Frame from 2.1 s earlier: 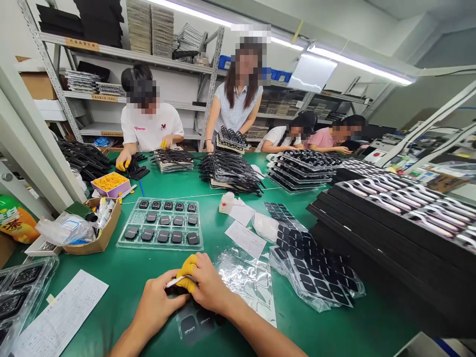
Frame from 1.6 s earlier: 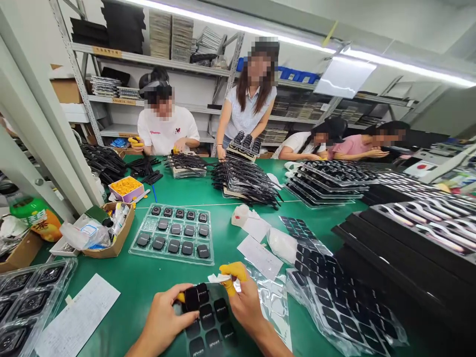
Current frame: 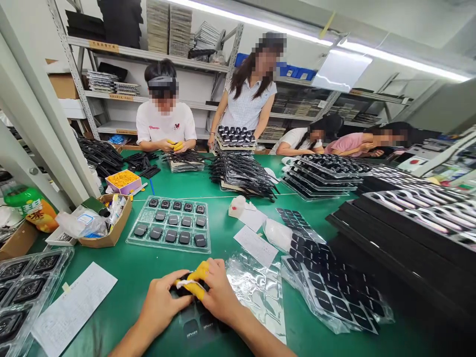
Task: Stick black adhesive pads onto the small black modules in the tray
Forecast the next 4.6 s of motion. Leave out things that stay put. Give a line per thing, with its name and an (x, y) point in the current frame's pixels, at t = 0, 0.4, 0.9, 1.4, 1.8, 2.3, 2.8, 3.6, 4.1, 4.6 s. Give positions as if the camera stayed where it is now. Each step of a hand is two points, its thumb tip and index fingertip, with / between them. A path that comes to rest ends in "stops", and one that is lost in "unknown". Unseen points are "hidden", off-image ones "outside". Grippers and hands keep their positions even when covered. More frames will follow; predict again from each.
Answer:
small black module: (183, 286) (187, 281) (184, 281) (190, 284) (192, 282) (183, 273) (185, 275) (186, 278) (188, 279) (190, 284)
small white wiping cloth: (186, 284) (203, 268) (189, 267) (227, 243) stops
black adhesive pad: hidden hidden hidden hidden hidden hidden (221, 257) (195, 279) (193, 278) (191, 283)
left hand: (190, 297)/(193, 274) (193, 296)/(189, 272) (194, 299)/(190, 274) (195, 299)/(192, 273) (196, 300)/(193, 272) (193, 285)/(184, 263) (194, 288)/(186, 265) (194, 290)/(190, 267) (193, 290)/(191, 269) (195, 298)/(192, 271)
right hand: (191, 281)/(192, 281) (198, 269)/(199, 271) (201, 263)/(204, 264) unknown

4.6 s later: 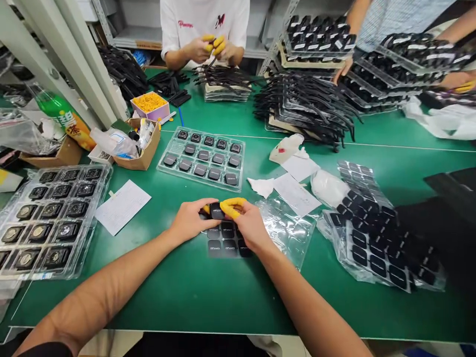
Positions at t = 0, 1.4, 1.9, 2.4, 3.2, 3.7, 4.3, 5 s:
small black module: (215, 211) (216, 209) (221, 167) (177, 144) stops
small black module: (183, 135) (183, 135) (183, 135) (183, 135) (215, 202) (212, 206) (210, 205) (207, 209)
small white wiping cloth: (261, 186) (261, 186) (261, 186) (261, 186) (261, 186) (261, 186) (261, 186) (210, 210)
black adhesive pad: (217, 210) (216, 208) (221, 166) (177, 143) stops
left hand: (220, 222)/(219, 202) (220, 220)/(217, 201) (212, 214)/(217, 195) (207, 214)/(218, 199) (220, 219)/(214, 202) (220, 213)/(216, 197) (221, 213)/(215, 196) (219, 217)/(217, 200)
right hand: (220, 206)/(224, 205) (226, 212)/(222, 199) (210, 161)/(214, 162) (188, 130)/(192, 129) (210, 203)/(214, 192) (239, 197)/(236, 201) (273, 178)/(281, 175) (219, 204)/(215, 204)

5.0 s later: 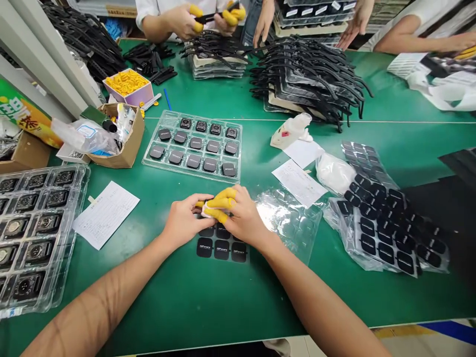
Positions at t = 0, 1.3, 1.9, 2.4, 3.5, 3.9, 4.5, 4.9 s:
small black module: (204, 209) (212, 208) (220, 221) (225, 223) (217, 213) stops
small white wiping cloth: (207, 210) (219, 196) (263, 170) stops
clear sheet of black adhesive pads: (222, 236) (222, 236) (222, 236) (226, 212) (223, 219) stops
black adhesive pad: hidden hidden hidden (223, 197) (216, 213) stops
left hand: (219, 220)/(215, 198) (218, 219)/(214, 199) (223, 227)/(226, 213) (223, 231)/(232, 216) (224, 227)/(219, 203) stops
right hand: (218, 204)/(213, 205) (219, 196)/(222, 197) (237, 201)/(228, 199) (233, 197)/(225, 194) (217, 209)/(224, 207) (217, 210)/(224, 206) (217, 210)/(224, 206) (212, 213)/(226, 194)

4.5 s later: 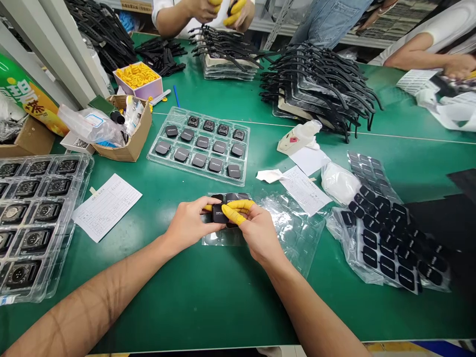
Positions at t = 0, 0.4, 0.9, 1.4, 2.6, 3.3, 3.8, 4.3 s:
small black module: (219, 214) (219, 212) (219, 215) (176, 119) stops
small black module: (193, 121) (193, 121) (193, 121) hidden (221, 209) (214, 204) (215, 207) (216, 209)
small white wiping cloth: (269, 176) (269, 176) (269, 176) (269, 176) (269, 176) (269, 176) (229, 202) (275, 182)
black adhesive pad: (219, 213) (219, 211) (219, 214) (176, 118) stops
left hand: (225, 227)/(223, 203) (225, 227)/(222, 204) (223, 227)/(224, 204) (218, 220)/(218, 197) (226, 221)/(218, 190) (221, 217)/(220, 197) (222, 223)/(219, 200) (223, 221)/(220, 201)
right hand: (222, 209)/(227, 206) (216, 212)/(230, 195) (217, 210)/(220, 202) (178, 111)/(180, 108) (219, 213)/(222, 194) (285, 197)/(291, 191) (234, 199)/(233, 199) (259, 187)/(261, 179)

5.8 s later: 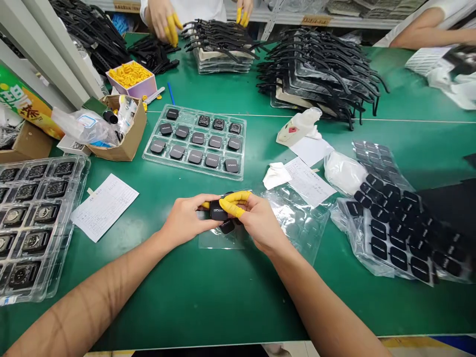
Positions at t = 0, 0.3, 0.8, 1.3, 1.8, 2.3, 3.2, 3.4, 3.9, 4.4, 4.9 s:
small black module: (218, 210) (218, 211) (217, 209) (213, 206) (231, 167) (185, 118) stops
small black module: (204, 120) (204, 120) (204, 120) (204, 120) (204, 120) (204, 120) (203, 140) (211, 203) (213, 200) (212, 201) (212, 207)
small white wiping cloth: (276, 176) (276, 176) (276, 176) (276, 176) (276, 176) (276, 176) (276, 176) (276, 176) (276, 176) (275, 171) (218, 206)
black adhesive pad: (219, 209) (218, 210) (217, 208) (213, 205) (232, 166) (185, 117) stops
left hand: (223, 223)/(222, 199) (222, 223)/(223, 199) (221, 222)/(220, 199) (221, 219)/(217, 195) (214, 214)/(217, 188) (206, 211)/(220, 194) (209, 211)/(217, 193) (223, 220)/(210, 184) (221, 211)/(214, 190) (219, 214)/(215, 194) (217, 219)/(217, 196)
right hand: (220, 204)/(224, 202) (219, 204)/(224, 202) (235, 193)/(238, 186) (228, 211)/(218, 195) (220, 159)/(225, 157) (204, 67)/(206, 66) (200, 144)/(203, 147) (212, 201)/(213, 190) (231, 199)/(230, 202) (279, 172)/(279, 167) (215, 205)/(213, 204)

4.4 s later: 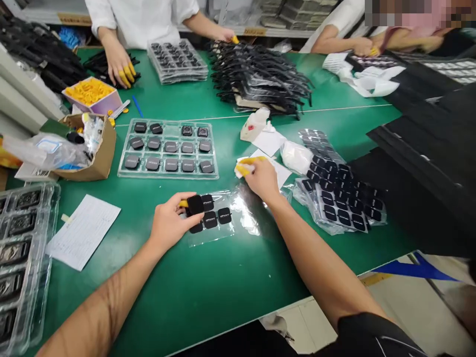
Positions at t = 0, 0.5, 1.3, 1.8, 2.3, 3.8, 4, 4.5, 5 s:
small black module: (195, 205) (196, 211) (194, 202) (204, 211) (203, 212) (199, 207) (197, 208) (185, 152) (166, 133)
small white wiping cloth: (244, 168) (202, 209) (229, 179) stops
black adhesive pad: hidden hidden (211, 201) (203, 209) (202, 211) (199, 206) (197, 207) (185, 151) (166, 132)
left hand: (204, 216)/(197, 197) (202, 220)/(199, 199) (206, 212)/(195, 195) (207, 222)/(205, 201) (207, 222)/(206, 202) (206, 219)/(199, 200) (206, 219)/(200, 201) (198, 216)/(192, 188) (191, 215)/(197, 193)
right hand: (248, 168)/(247, 163) (198, 208)/(196, 208) (222, 195)/(225, 198) (202, 206)/(208, 204) (202, 205)/(208, 203) (208, 212)/(201, 189) (215, 203)/(208, 186) (179, 147)/(186, 146) outside/(187, 20)

